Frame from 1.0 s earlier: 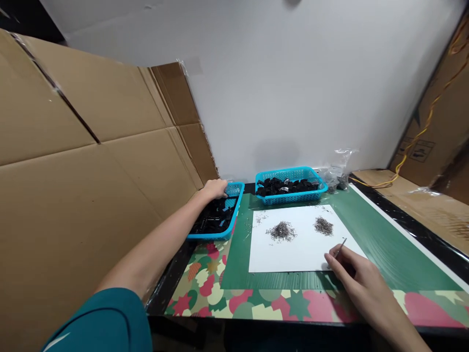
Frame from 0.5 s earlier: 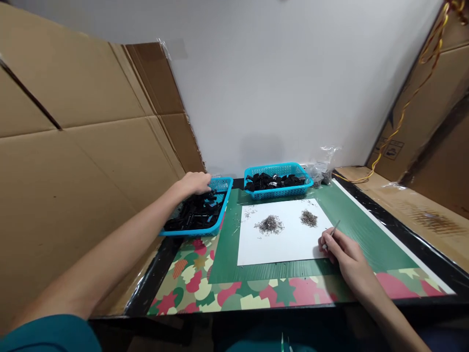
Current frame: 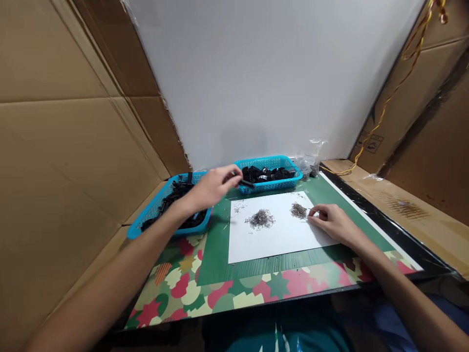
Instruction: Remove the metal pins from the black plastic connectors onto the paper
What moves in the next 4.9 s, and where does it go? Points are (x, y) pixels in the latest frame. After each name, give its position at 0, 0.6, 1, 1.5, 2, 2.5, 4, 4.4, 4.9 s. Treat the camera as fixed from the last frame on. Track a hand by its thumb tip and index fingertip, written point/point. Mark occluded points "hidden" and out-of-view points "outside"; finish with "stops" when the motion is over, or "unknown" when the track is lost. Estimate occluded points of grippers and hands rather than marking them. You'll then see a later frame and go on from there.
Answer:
black plastic connector: (245, 182) (291, 240) (287, 240) (286, 239) (284, 234) (278, 233) (288, 227) (290, 227) (285, 233)
thin metal pick tool: (314, 215) (320, 213) (316, 214) (311, 210) (311, 204) (303, 222) (314, 222) (316, 222) (307, 227)
left hand: (242, 179)/(242, 180) (288, 235)/(288, 235) (285, 241)/(288, 238) (283, 243)/(295, 241) (287, 238)/(294, 232) (284, 229)/(288, 233) (287, 230)/(292, 222) (286, 231)/(290, 227) (281, 239)/(289, 233)
right hand: (310, 216)/(310, 219) (312, 213)/(315, 217) (306, 214)/(312, 218) (300, 210)/(306, 214) (304, 207)/(307, 208) (290, 223)/(296, 229) (303, 225)/(306, 230) (304, 223)/(308, 228) (298, 229)/(302, 234)

